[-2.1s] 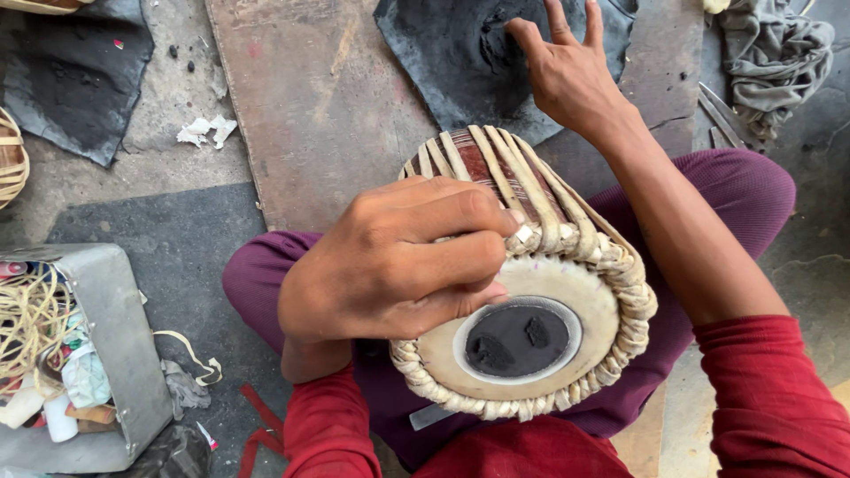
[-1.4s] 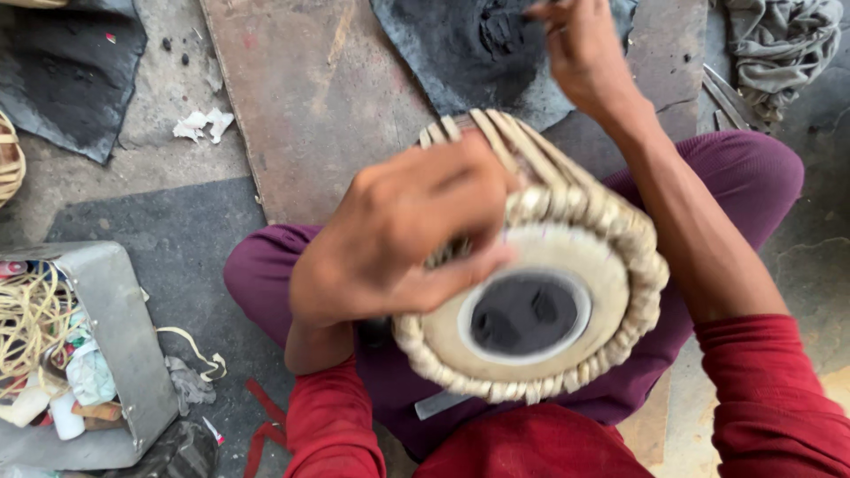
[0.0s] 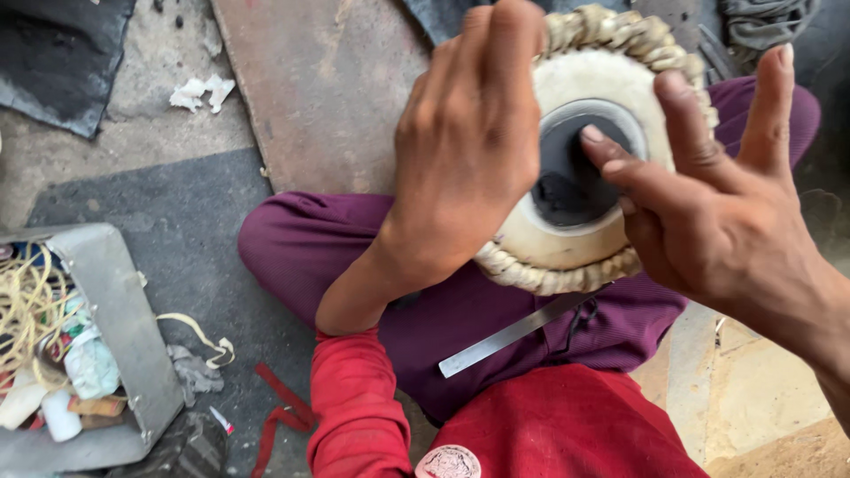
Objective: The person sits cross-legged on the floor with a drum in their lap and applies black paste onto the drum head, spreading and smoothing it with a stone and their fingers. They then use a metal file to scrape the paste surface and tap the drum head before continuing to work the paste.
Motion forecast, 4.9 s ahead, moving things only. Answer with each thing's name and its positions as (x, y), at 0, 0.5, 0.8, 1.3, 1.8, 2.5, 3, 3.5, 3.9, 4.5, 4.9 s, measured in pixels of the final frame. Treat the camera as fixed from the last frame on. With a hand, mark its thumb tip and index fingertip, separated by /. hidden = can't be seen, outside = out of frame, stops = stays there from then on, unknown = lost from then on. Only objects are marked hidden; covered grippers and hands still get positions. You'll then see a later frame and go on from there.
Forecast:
left hand: (519, 70)/(520, 54) (523, 81)/(530, 35) (521, 77)/(525, 34) (515, 84)/(518, 27) (507, 88)/(518, 38) (502, 90)/(515, 29) (504, 88)/(513, 47) (508, 84)/(510, 61) (506, 87)/(510, 37) (503, 89)/(507, 59) (498, 81)/(515, 34)
right hand: (650, 201)/(627, 172) (631, 237)/(600, 195) (617, 247)/(588, 197) (615, 249)/(580, 213) (595, 254)/(571, 219) (604, 236)/(573, 197) (592, 249)/(562, 220) (597, 239)/(566, 205) (616, 237)/(595, 188) (623, 227)/(602, 181) (708, 229)/(715, 169)

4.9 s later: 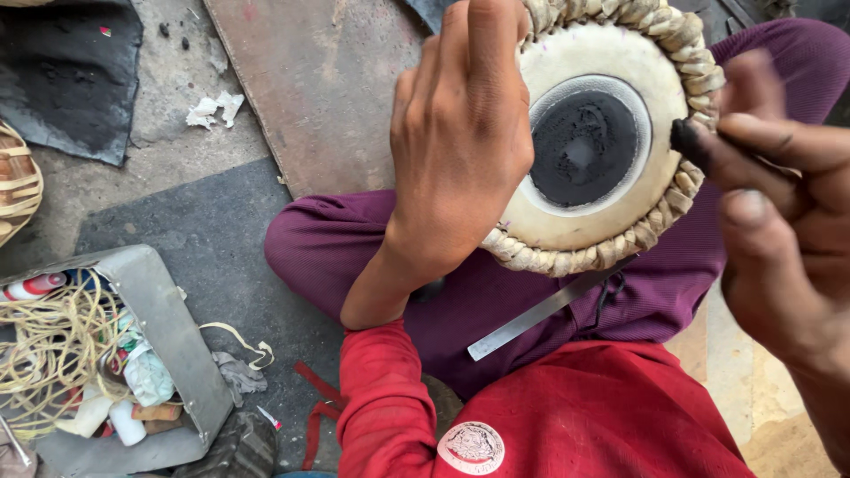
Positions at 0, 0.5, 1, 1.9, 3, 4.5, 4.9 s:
tabla drum with braided rim: (578, 130) (573, 130) (573, 130) (581, 128) (584, 135) (594, 134) (596, 131)
left hand: (498, 60)/(510, 10) (602, 190)/(666, 145) (593, 159)/(631, 115) (521, 26)/(501, 29) (513, 42)/(497, 39) (535, 62)/(549, 1) (527, 59)/(539, 1)
right hand: (731, 184)/(734, 121) (754, 180)/(725, 96) (734, 173)/(767, 98) (613, 226)/(586, 189) (620, 195)/(592, 166) (651, 202)/(638, 163) (630, 209)/(607, 176)

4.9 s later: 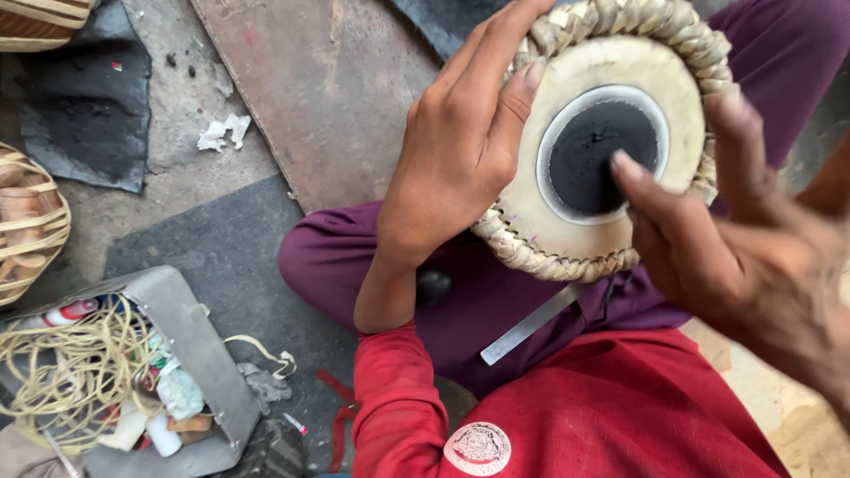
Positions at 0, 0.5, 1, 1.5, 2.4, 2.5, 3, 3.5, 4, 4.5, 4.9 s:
left hand: (522, 69)/(530, 12) (519, 65)/(528, 6) (513, 65)/(525, 12) (508, 69)/(513, 15) (506, 87)/(511, 21) (505, 89)/(509, 26) (503, 98)/(505, 32) (490, 97)/(493, 31) (498, 101)/(494, 32) (495, 104)/(492, 36) (505, 111)/(498, 36)
right hand: (637, 205)/(611, 174) (634, 213)/(600, 184) (619, 203)/(592, 176) (620, 198)/(595, 168) (609, 190)/(579, 162) (622, 178)/(592, 141) (622, 204)/(582, 186) (623, 185)/(614, 148) (611, 190)/(585, 156) (615, 209)/(585, 192) (607, 187)/(590, 142)

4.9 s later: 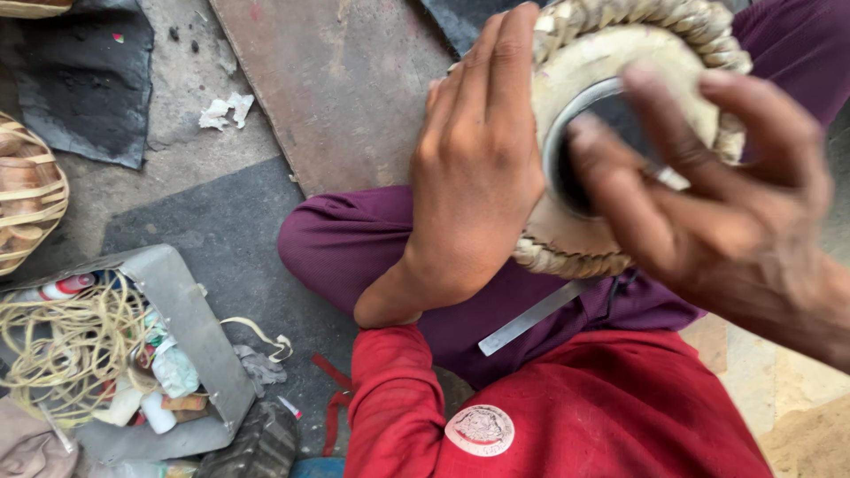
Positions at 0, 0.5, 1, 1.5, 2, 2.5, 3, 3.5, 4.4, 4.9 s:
tabla drum with braided rim: (614, 130) (605, 113) (621, 118) (617, 124) (624, 122) (614, 124) (605, 129) stops
left hand: (516, 99)/(513, 19) (470, 107)/(459, 80) (524, 73)/outside (523, 77)/outside (521, 88)/outside (513, 89)/(529, 5) (497, 107)/outside (509, 83)/outside (506, 94)/outside (505, 99)/(534, 4)
right hand: (615, 183)/(601, 135) (743, 55)/outside (654, 208)/(625, 169) (651, 184)/(626, 145) (647, 167)/(621, 121) (619, 201)/(591, 171) (682, 139)/(719, 92) (649, 199)/(615, 162) (607, 217)/(575, 183) (640, 192)/(619, 154)

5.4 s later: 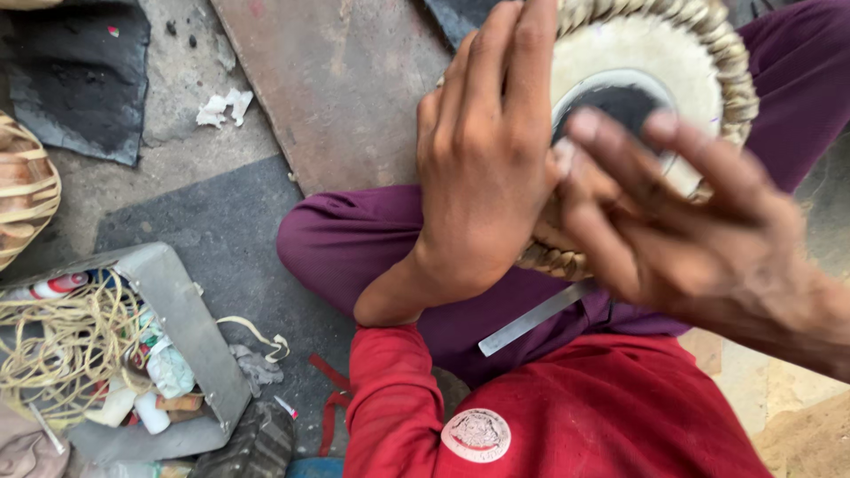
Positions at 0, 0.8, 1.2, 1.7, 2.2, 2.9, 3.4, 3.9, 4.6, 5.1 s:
tabla drum with braided rim: (614, 130) (610, 124) (597, 131) (592, 125) (591, 120) (601, 126) (605, 123) (600, 114) (593, 118) (589, 109)
left hand: (538, 121)/(539, 11) (518, 91)/(536, 7) (511, 100)/(526, 14) (512, 89)/outside (530, 49)/outside (516, 75)/outside (535, 104)/outside (512, 73)/outside (503, 80)/outside (509, 62)/outside
right hand: (614, 196)/(594, 160) (637, 160)/(612, 123) (613, 204)/(592, 177) (625, 163)/(642, 131) (638, 187)/(607, 153) (631, 185)/(613, 155) (621, 181)/(596, 147) (620, 210)/(586, 187) (618, 197)/(611, 172) (681, 182)/(692, 132)

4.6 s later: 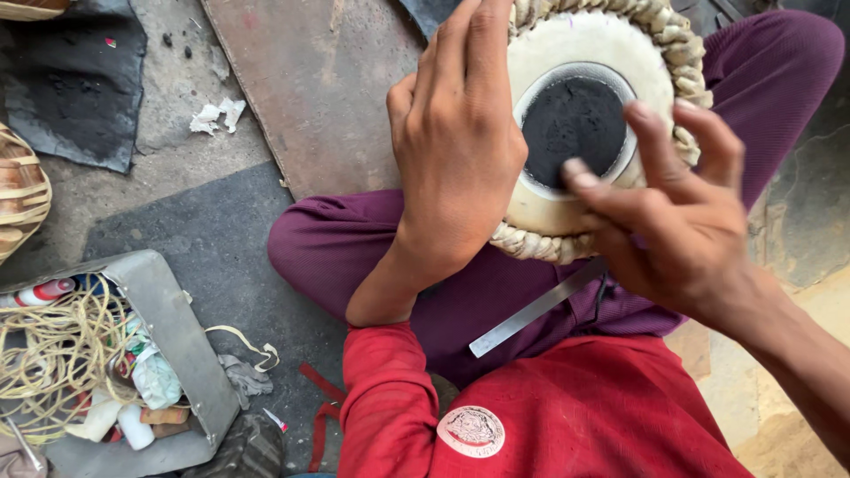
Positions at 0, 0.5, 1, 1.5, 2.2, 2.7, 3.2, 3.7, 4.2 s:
left hand: (483, 85)/(491, 8) (488, 67)/(488, 2) (501, 37)/(482, 15) (519, 30)/(495, 29) (508, 41)/outside (510, 52)/(498, 2) (507, 64)/(510, 16) (512, 67)/(504, 12) unknown
right hand: (596, 194)/(588, 171) (656, 181)/(662, 132) (641, 198)/(676, 144) (585, 235)/(606, 183) (642, 156)/(610, 126) (617, 186)/(580, 173) (637, 158)/(607, 119) (639, 152)/(595, 111) (614, 200)/(636, 81)

